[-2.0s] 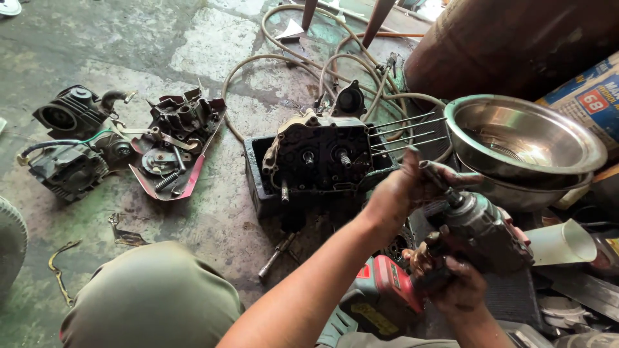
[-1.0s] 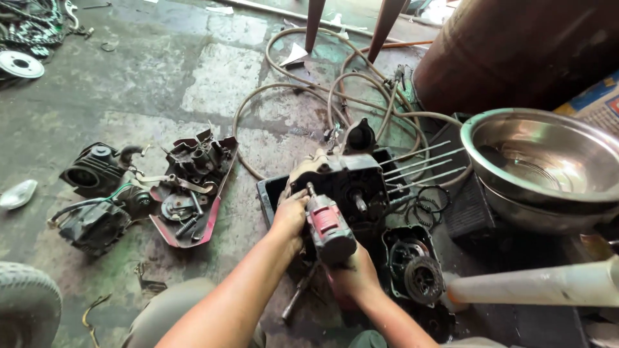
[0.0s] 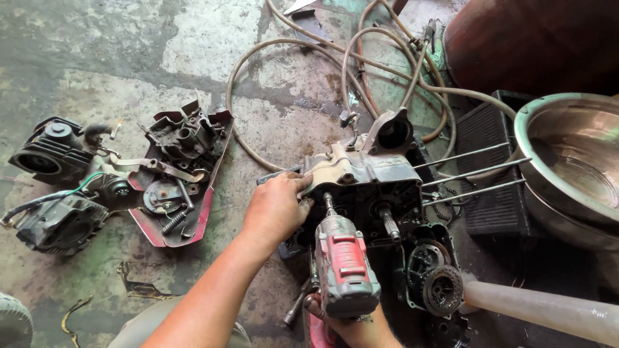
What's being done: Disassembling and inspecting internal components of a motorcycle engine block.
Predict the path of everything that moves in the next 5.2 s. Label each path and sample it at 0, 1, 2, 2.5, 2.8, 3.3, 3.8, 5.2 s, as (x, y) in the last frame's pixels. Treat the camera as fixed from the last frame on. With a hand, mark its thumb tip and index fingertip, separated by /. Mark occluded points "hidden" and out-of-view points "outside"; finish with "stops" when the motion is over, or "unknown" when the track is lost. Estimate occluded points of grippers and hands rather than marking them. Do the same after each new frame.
red and grey cordless impact wrench: (344, 271) (344, 271) (346, 276) outside outside (331, 343) stops
engine crankcase with long studs: (360, 193) (361, 193) (369, 200) (370, 207) (370, 209) (369, 213) (371, 196) (353, 202)
left hand: (311, 204)/(310, 178) (311, 203)/(314, 178) (319, 199)/(334, 190) (322, 194)/(331, 184) (325, 185)/(328, 183) (322, 211)/(313, 195) (322, 214)/(324, 208) (309, 215)/(320, 203)
right hand: (311, 305)/(325, 281) (307, 305)/(330, 258) (328, 309)/(334, 278) outside/(351, 334) outside/(330, 345) (327, 317)/(328, 305) (350, 226)/(353, 212) (347, 188)/(349, 176)

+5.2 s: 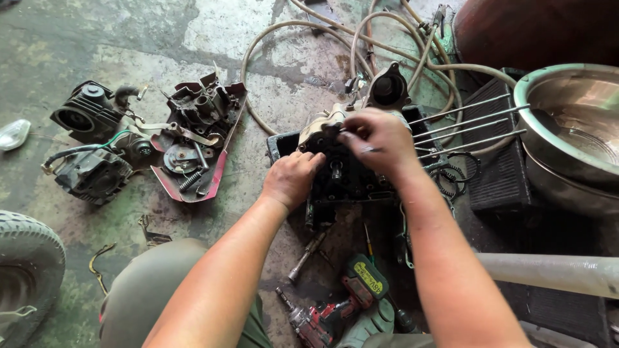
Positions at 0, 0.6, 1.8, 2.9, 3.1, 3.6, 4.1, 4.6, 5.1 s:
engine crankcase with long studs: (350, 155) (361, 157) (365, 157) (365, 157) (365, 157) (350, 158) (353, 155) (352, 154) (350, 150)
small dark round gear part: (340, 135) (480, 218) (497, 228) (439, 212) hidden hidden hidden hidden hidden
left hand: (311, 169)/(320, 158) (310, 165)/(317, 156) (482, 254)/(510, 197) (317, 178)/(313, 164) (315, 182)/(306, 158) (300, 149)/(297, 160) (308, 146)/(285, 160) (315, 149)/(279, 155) (319, 149)/(281, 155)
right hand: (344, 137)/(346, 127) (501, 222)/(494, 210) (516, 226)/(507, 210) (437, 215)/(439, 205) (442, 218)/(439, 212) (452, 204)/(454, 198) (417, 215)/(417, 202) (386, 166)/(385, 151) (325, 138)/(330, 140)

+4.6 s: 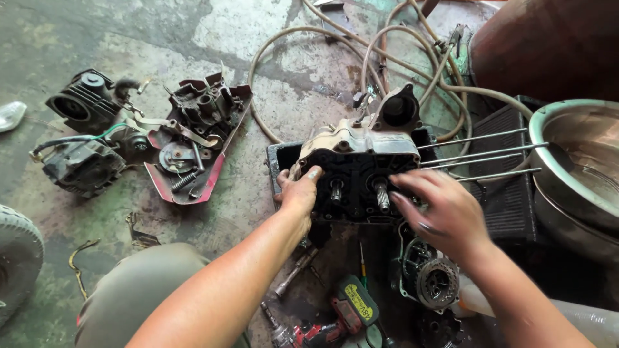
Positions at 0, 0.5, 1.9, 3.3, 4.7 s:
engine crankcase with long studs: (358, 176) (357, 174) (355, 175) (358, 174) (369, 185)
left hand: (320, 168)/(282, 169) (324, 168)/(284, 169) (326, 172)/(286, 171) (329, 175)/(289, 171) (355, 227)/(322, 169)
right hand: (394, 199)/(394, 182) (333, 161)/(337, 163) (329, 169)/(323, 163) (337, 176)/(326, 169) (480, 244)/(480, 234)

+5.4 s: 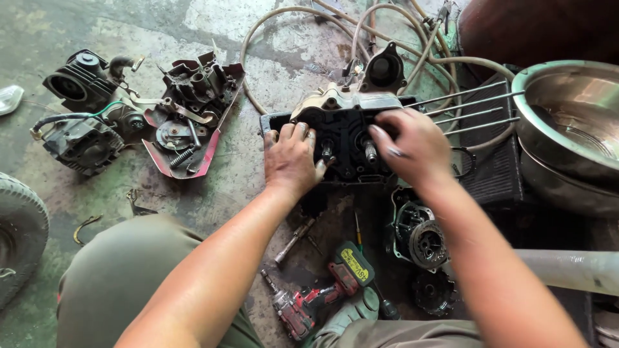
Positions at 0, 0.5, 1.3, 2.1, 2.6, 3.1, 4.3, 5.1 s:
green and yellow screwdriver: (359, 235) (359, 235) (359, 235) (359, 235) (365, 223) (385, 244) (334, 164) (335, 166)
right hand: (374, 132)/(382, 123) (336, 132)/(354, 129) (332, 132)/(353, 127) (356, 239)/(359, 238) (360, 235)/(367, 224) (399, 255)/(397, 238) (339, 191)/(342, 164) (332, 189)/(344, 165)

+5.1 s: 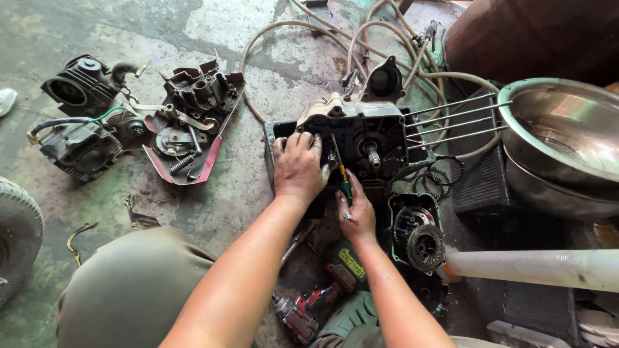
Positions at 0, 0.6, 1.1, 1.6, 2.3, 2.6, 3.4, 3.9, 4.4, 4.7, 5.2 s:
green and yellow screwdriver: (342, 171) (347, 170) (348, 170) (344, 167) (342, 160) (339, 173) (387, 163) (394, 165) (388, 186) (375, 191) (385, 169)
left hand: (330, 168)/(317, 136) (317, 127)/(310, 130) (315, 120)/(305, 125) (315, 135)/(288, 104) (315, 138)/(293, 123) (317, 137)/(295, 127) (321, 136)/(295, 125) (326, 135)/(299, 122) stops
right hand: (339, 193)/(350, 171) (339, 192)/(349, 169) (338, 194)/(349, 171) (339, 190)/(349, 170) (333, 183)/(344, 163) (328, 195)/(342, 176) (396, 181)/(402, 164) (394, 182)/(413, 168) (390, 207)/(399, 192) (379, 209)/(387, 200) (393, 189)/(409, 181)

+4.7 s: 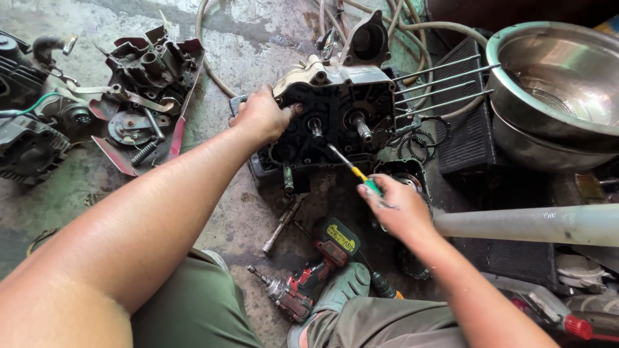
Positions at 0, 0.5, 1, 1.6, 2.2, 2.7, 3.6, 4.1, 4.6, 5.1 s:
green and yellow screwdriver: (358, 173) (367, 149) (362, 152) (369, 184) (364, 184) (347, 187) (355, 184) hidden hidden hidden
left hand: (302, 110)/(269, 96) (298, 108)/(267, 97) (299, 105)/(269, 93) (300, 106)/(267, 95) (300, 105)/(270, 93) (297, 104)/(271, 96) (295, 90)/(290, 99) stops
right hand: (364, 187)/(372, 176) (377, 163)/(394, 154) (372, 166)/(392, 161) (371, 194)/(386, 207) (365, 193)/(373, 198) (343, 195)/(349, 195) (353, 196)/(363, 198) (340, 193)/(352, 182) (319, 159)/(341, 144) (320, 159)/(341, 145)

